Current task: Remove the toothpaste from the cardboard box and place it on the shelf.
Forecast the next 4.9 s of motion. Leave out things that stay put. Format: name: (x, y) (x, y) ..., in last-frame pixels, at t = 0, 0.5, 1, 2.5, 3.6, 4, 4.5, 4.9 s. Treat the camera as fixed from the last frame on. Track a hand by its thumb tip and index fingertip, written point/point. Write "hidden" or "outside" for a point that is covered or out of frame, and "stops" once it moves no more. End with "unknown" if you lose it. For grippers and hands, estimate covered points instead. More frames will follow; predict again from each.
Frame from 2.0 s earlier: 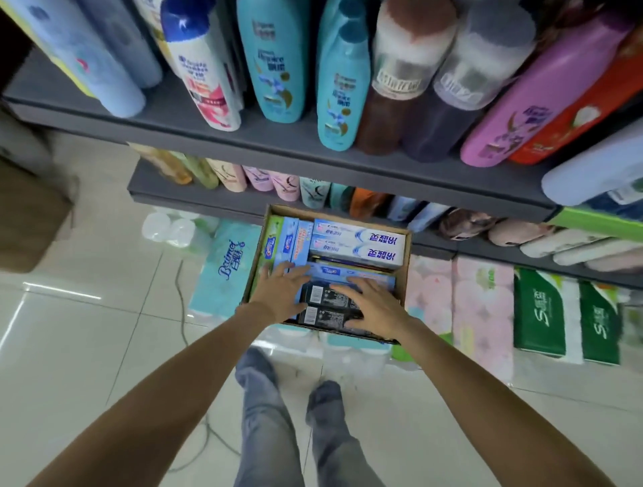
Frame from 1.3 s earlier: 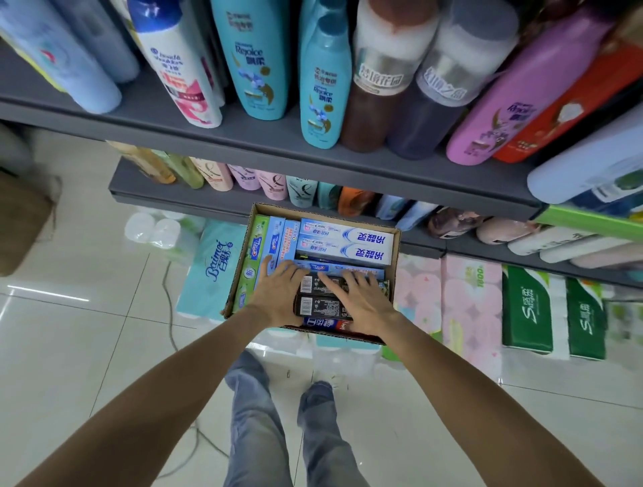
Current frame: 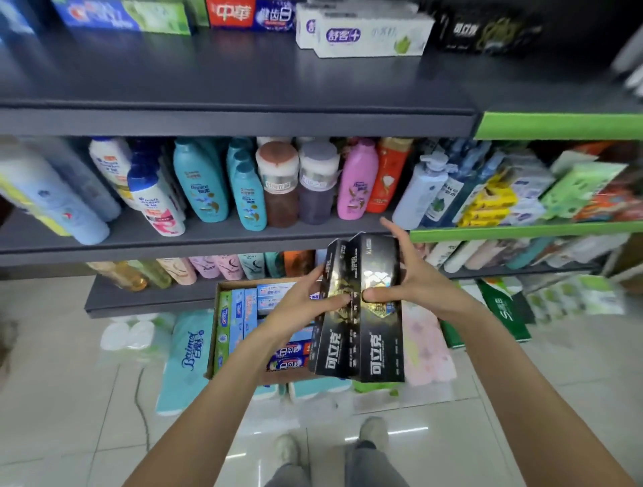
black toothpaste box: (379, 306) (607, 82) (509, 46) hidden hidden hidden hidden hidden
black toothpaste box: (335, 307) (446, 214) (565, 26) hidden hidden hidden hidden hidden
white and blue toothpaste box: (294, 286) (294, 286) (294, 286) (294, 286) (294, 292) (270, 298) (275, 302) (235, 256)
white and blue toothpaste box: (296, 299) (296, 299) (296, 299) (296, 299) (279, 303) (246, 300) (248, 297) (190, 253)
left hand: (353, 296)/(331, 260) (452, 206)/(443, 160) (532, 55)/(568, 7) (239, 340)/(222, 323) (270, 322)/(251, 295) (278, 305)/(261, 287) (281, 310)/(277, 286) (225, 268)/(230, 243)
right hand: (361, 297)/(374, 222) outside (545, 38)/(557, 27) (303, 322)/(294, 301) (273, 304)/(290, 286) (281, 277)/(280, 286) (298, 288)/(285, 227) (245, 231)/(228, 170)

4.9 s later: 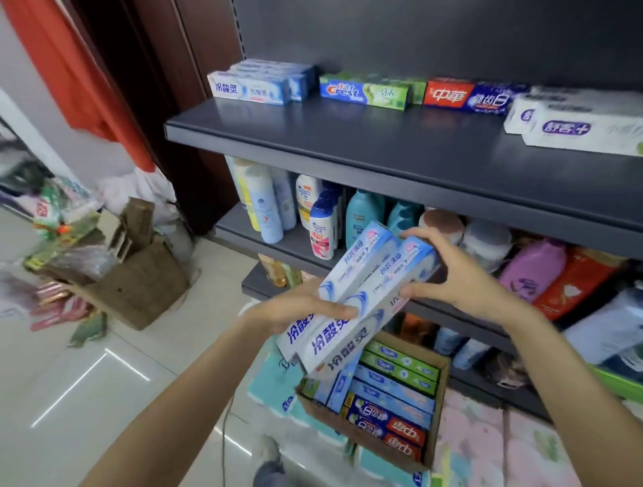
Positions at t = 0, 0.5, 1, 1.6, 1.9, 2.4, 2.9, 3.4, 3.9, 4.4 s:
white and blue toothpaste box: (370, 306) (322, 91) (264, 101) (247, 81) stops
white and blue toothpaste box: (337, 289) (184, 122) (201, 70) (232, 99) stops
left hand: (361, 318)/(369, 293) (193, 104)/(188, 91) (205, 58)/(208, 52) (242, 80)/(252, 78) (302, 203)/(306, 213) (356, 383)/(358, 349) (355, 392)/(346, 352) (354, 382)/(348, 344) stops
right hand: (390, 293)/(396, 235) (338, 82)/(359, 63) (274, 68)/(291, 51) (263, 101)/(264, 94) (330, 234)/(328, 231) (399, 404)/(399, 375) (386, 407)/(385, 370) (391, 402)/(390, 370) (383, 407)/(387, 368) (386, 405)/(379, 362)

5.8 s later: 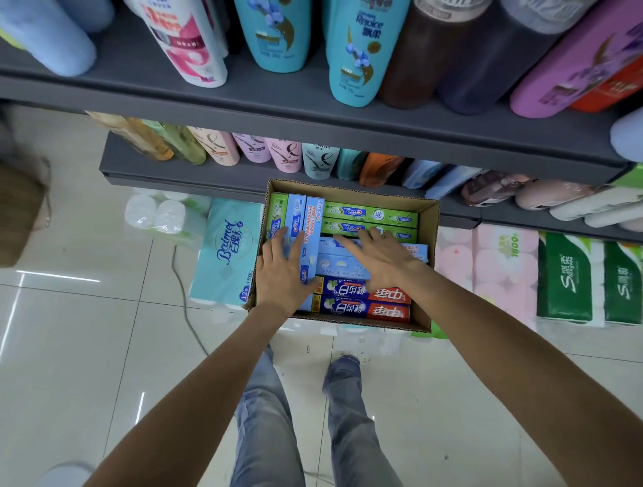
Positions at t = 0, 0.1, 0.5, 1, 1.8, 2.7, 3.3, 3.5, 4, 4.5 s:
blue Crest toothpaste box: (364, 266) (371, 264) (389, 287) (334, 278) hidden hidden hidden hidden hidden hidden
blue Crest toothpaste box: (370, 250) (377, 246) (421, 274) (481, 287) hidden hidden hidden hidden hidden hidden
left hand: (320, 273)/(299, 228) (320, 273)/(299, 227) (394, 253)/(388, 239) (334, 233)/(327, 222) unknown
right hand: (366, 287)/(338, 229) (366, 286)/(347, 225) (382, 286)/(413, 228) (477, 267)/(456, 259) unknown

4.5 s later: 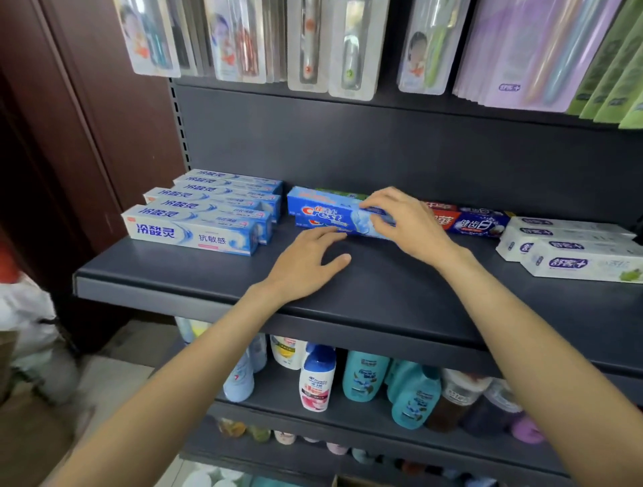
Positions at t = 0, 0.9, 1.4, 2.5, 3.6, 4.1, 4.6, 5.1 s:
blue Crest toothpaste box: (344, 212) (339, 235) (337, 227) hidden hidden hidden (340, 223) (340, 223)
blue Crest toothpaste box: hidden hidden hidden outside outside outside outside (536, 390)
blue Crest toothpaste box: outside outside outside outside outside outside outside (382, 453)
left hand: (347, 253)/(345, 229) (316, 243)/(314, 217) (318, 242)/(317, 210) outside outside outside outside/(432, 485) (358, 409)/(374, 396)
right hand: (375, 217)/(362, 203) (360, 237)/(355, 231) (365, 227)/(357, 211) outside outside outside outside/(451, 471) (519, 395)/(522, 331)

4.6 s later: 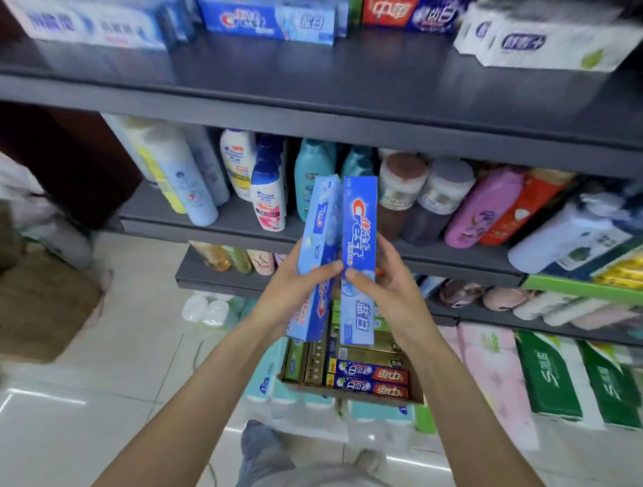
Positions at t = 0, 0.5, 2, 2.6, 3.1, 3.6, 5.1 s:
blue Crest toothpaste box: (359, 259) (409, 114) (282, 19) stops
blue Crest toothpaste box: (314, 258) (251, 158) (274, 35) (269, 33) (267, 25) stops
green and blue Crest toothpaste box: (294, 359) (294, 359) (294, 359) (294, 359) (294, 359) (294, 359) (299, 273)
left hand: (346, 266)/(338, 238) (254, 158)/(270, 148) (264, 39)/outside (219, 12)/outside (316, 223)/(324, 223) (293, 335)/(285, 314) (304, 260)/(300, 260)
right hand: (346, 275)/(360, 234) (400, 128)/(414, 64) (313, 47)/(319, 18) (343, 27)/(331, 19) (349, 246)/(347, 235) (326, 335)/(331, 320) (299, 304)/(307, 263)

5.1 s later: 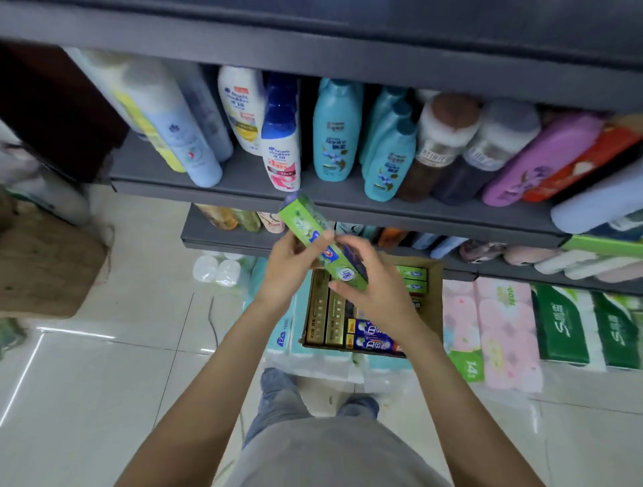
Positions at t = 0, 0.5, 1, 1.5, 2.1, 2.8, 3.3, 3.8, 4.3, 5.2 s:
green and blue Crest toothpaste box: (323, 244) (320, 124) outside outside outside stops
pair of gold toothpaste boxes: (327, 316) (327, 316) (327, 316) (327, 316) (327, 316) (327, 316) (324, 293) (327, 283) (465, 312) outside
left hand: (333, 234)/(327, 233) (263, 114)/(250, 84) outside outside (320, 263)/(323, 249) (308, 309)/(307, 290) (310, 310)/(309, 292) (315, 310)/(310, 286) (417, 342)/(399, 270) (500, 327)/(476, 295)
right hand: (328, 283)/(335, 237) (354, 195)/(374, 131) outside outside (378, 289)/(373, 276) (309, 306)/(328, 274) (310, 306)/(332, 275) (315, 285)/(340, 258) (433, 276)/(442, 258) (616, 308)/(618, 286)

